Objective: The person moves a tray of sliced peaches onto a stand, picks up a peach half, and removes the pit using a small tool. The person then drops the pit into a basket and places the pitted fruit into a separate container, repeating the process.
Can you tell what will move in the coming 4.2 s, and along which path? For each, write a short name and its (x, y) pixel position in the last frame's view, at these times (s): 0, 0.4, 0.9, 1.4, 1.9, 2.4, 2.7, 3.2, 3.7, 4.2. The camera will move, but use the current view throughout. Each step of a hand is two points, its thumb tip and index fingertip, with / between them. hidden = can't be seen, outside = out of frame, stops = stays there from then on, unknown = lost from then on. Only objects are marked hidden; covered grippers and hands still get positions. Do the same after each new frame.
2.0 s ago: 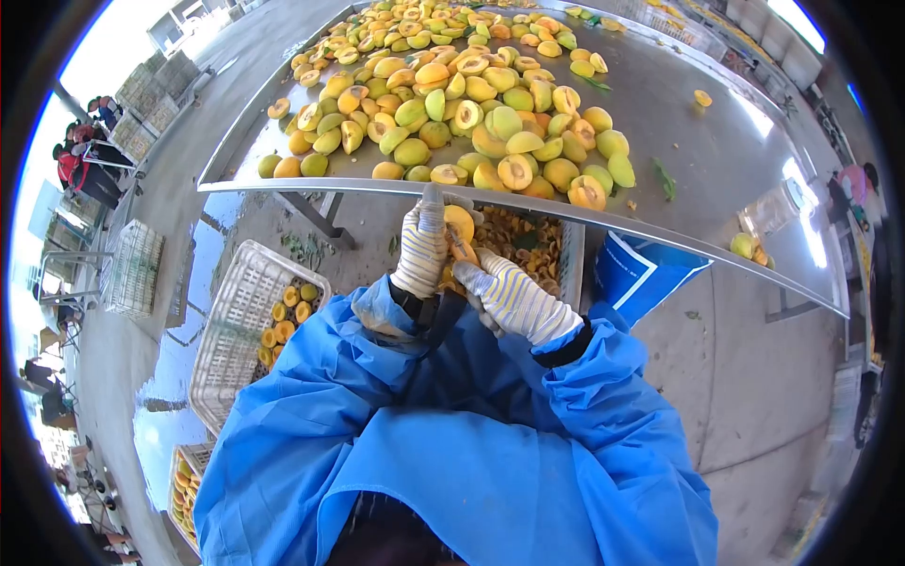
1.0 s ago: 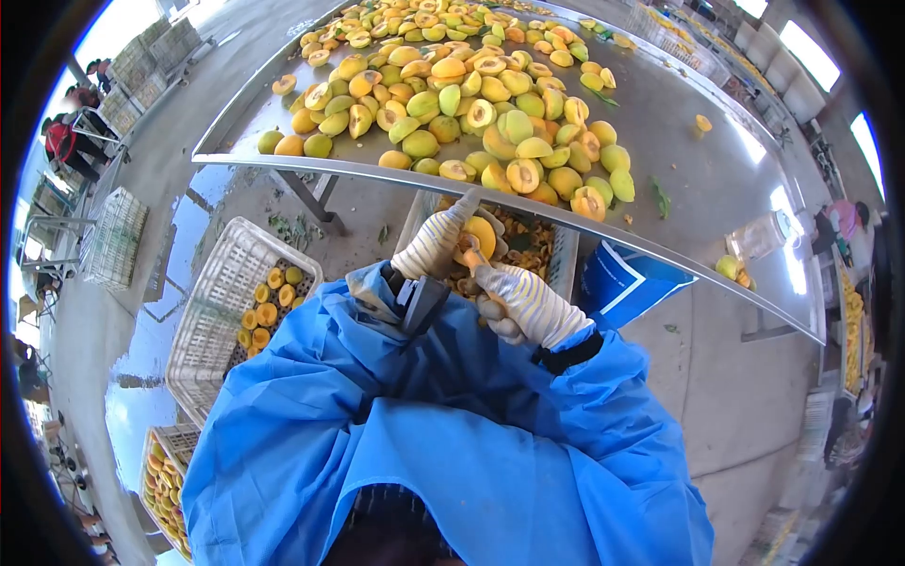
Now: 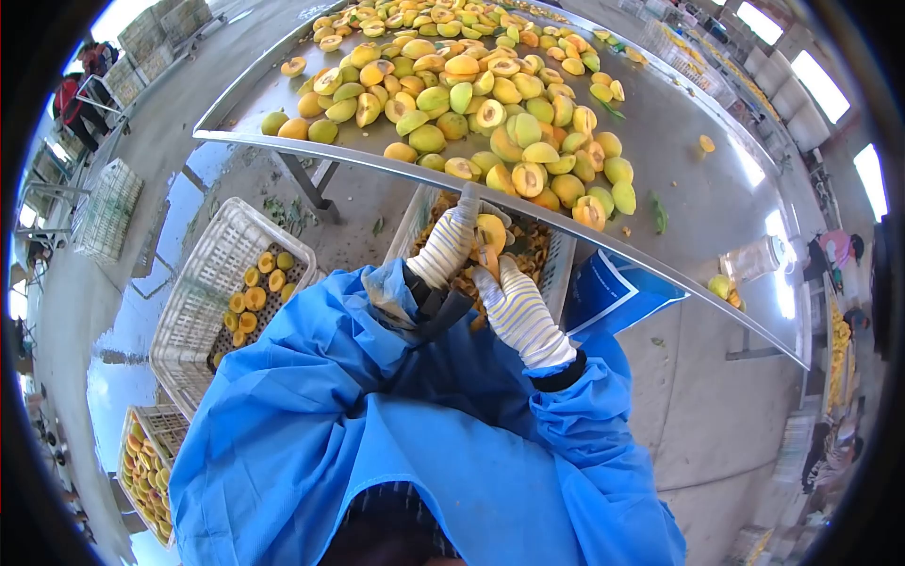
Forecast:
orange-handled pitting tool: (488, 258) (480, 267) (529, 247) (521, 263) (517, 271) (516, 249) (526, 260) (507, 272) (504, 271) (503, 284)
orange-yellow peach half: (489, 233) (489, 243) (476, 226) hidden hidden hidden (276, 296) stops
pale yellow peach half: hidden hidden hidden hidden hidden (472, 197) (502, 238) (500, 242) (504, 239) (505, 252)
left hand: (470, 184)/(504, 223) (467, 185)/(503, 226) (480, 193)/(485, 195) (289, 194)/(275, 176) (427, 122)/(410, 117) (449, 169)/(477, 173) (492, 209)/(513, 205) (496, 222)/(514, 229) (488, 215)/(510, 216) (497, 215)/(520, 230)
right hand: (479, 272)/(488, 270) (484, 277)/(474, 302) (525, 258)/(518, 269) (516, 280)/(517, 282) (503, 282)/(504, 282) (503, 272)/(511, 268) (514, 276)/(533, 276) (492, 293)/(503, 281) (499, 280)/(487, 291) (517, 275)/(498, 304)

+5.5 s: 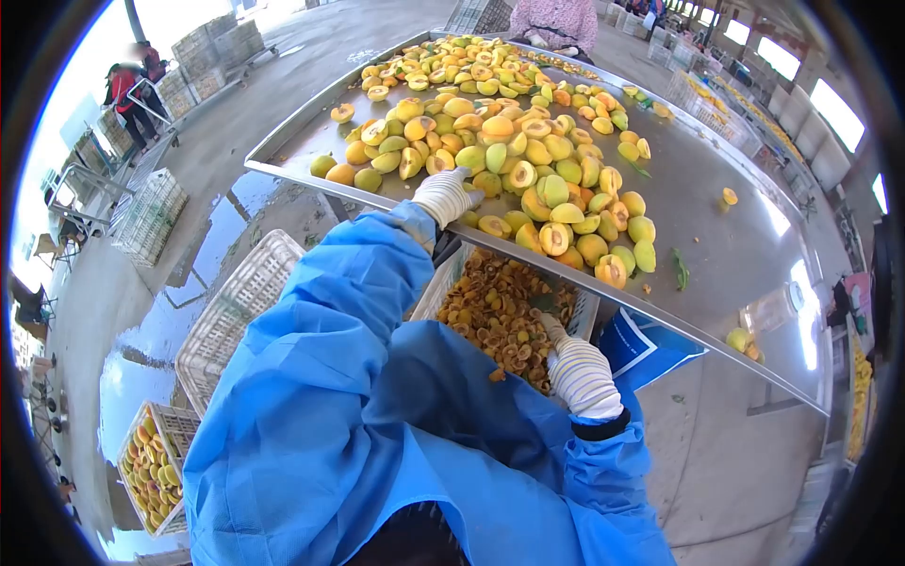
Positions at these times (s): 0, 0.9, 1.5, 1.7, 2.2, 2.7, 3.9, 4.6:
orange-handled pitting tool: hidden (539, 314) (557, 303) (542, 316) (520, 329) (519, 329) (513, 343) (506, 342)
yellow-green peach half: (468, 192) (523, 290) (528, 304) (512, 297) (515, 302) (521, 305) (517, 321) (512, 309)
left hand: (481, 196)/(464, 176) (509, 252)/(530, 270) (511, 270)/(547, 274) (492, 256)/(526, 270) (503, 266)/(528, 280) (519, 274)/(530, 287) (535, 294)/(537, 311) (508, 276)/(533, 284)
right hand: (557, 354)/(549, 320) (530, 333)/(546, 319) (544, 320)/(554, 303) (532, 332)/(544, 317) (508, 347)/(522, 337) (504, 346)/(502, 352) (507, 344)/(506, 367) (509, 331)/(498, 355)

